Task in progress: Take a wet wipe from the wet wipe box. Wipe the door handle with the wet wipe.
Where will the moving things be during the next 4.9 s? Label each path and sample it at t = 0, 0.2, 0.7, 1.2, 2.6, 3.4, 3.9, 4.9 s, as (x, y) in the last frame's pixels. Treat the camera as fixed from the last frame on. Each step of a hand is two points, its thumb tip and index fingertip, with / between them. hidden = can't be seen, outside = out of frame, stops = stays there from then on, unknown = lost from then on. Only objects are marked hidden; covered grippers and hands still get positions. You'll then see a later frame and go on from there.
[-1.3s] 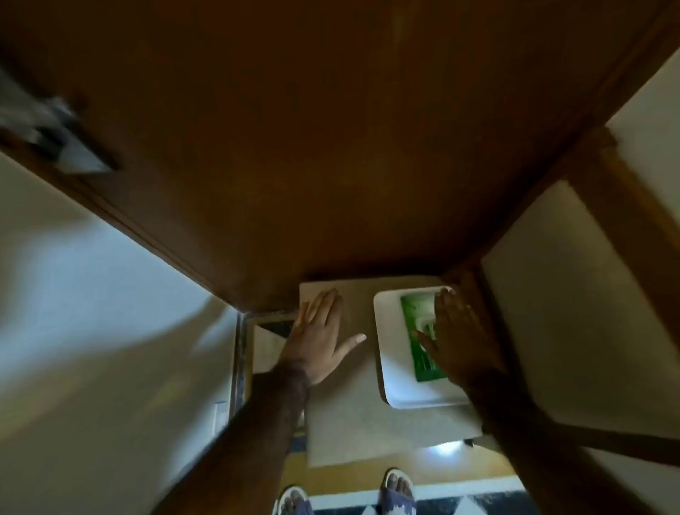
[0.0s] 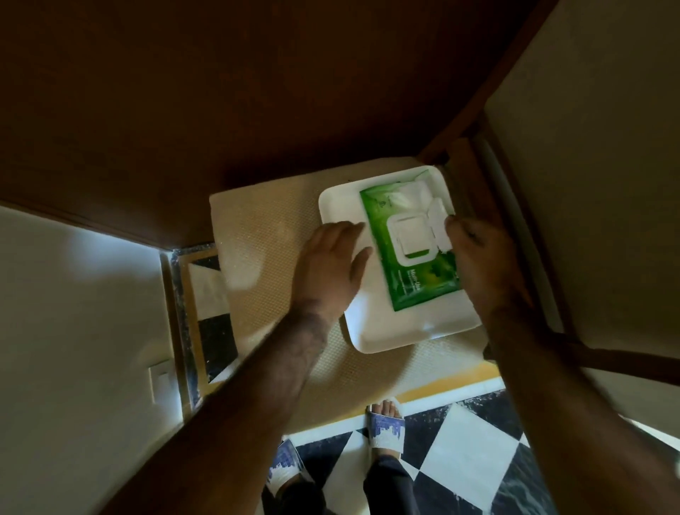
green wet wipe pack with flip lid: (411, 240) (425, 241) (425, 240) (412, 237) (183, 90) stops
left hand: (366, 247)/(356, 227) (415, 237)/(410, 217) (409, 238)/(406, 221) (364, 218)/(350, 212) unknown
right hand: (443, 218)/(428, 232) (469, 212)/(452, 215) (467, 218)/(452, 236) (406, 253)/(411, 242) unknown

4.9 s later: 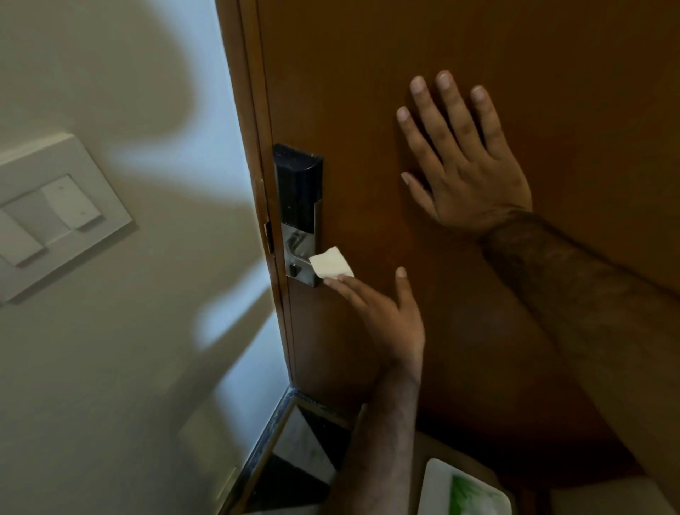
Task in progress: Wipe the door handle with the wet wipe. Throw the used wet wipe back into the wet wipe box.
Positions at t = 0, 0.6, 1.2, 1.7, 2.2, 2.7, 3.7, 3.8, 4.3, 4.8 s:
white wet wipe: (330, 264) (285, 245) (314, 256) (315, 257) (308, 258) (316, 271) (350, 337) (354, 347) (391, 403) (442, 494)
left hand: (398, 266)/(337, 270) (339, 243)/(289, 254) (377, 263)/(319, 264) (380, 265)/(319, 265) (369, 265)/(306, 260) (317, 268)/(312, 272) (339, 337)/(349, 327) (340, 342)/(356, 333) (387, 387)/(392, 383) (436, 485)/(435, 481)
right hand: (408, 166)/(411, 96) (409, 165)/(410, 95) (410, 165)/(410, 96) (410, 165)/(411, 96) (410, 164)/(412, 96) (411, 164)/(412, 96) (356, 333)/(355, 331) (362, 341)/(357, 334) (398, 404)/(402, 379) (451, 504)/(455, 500)

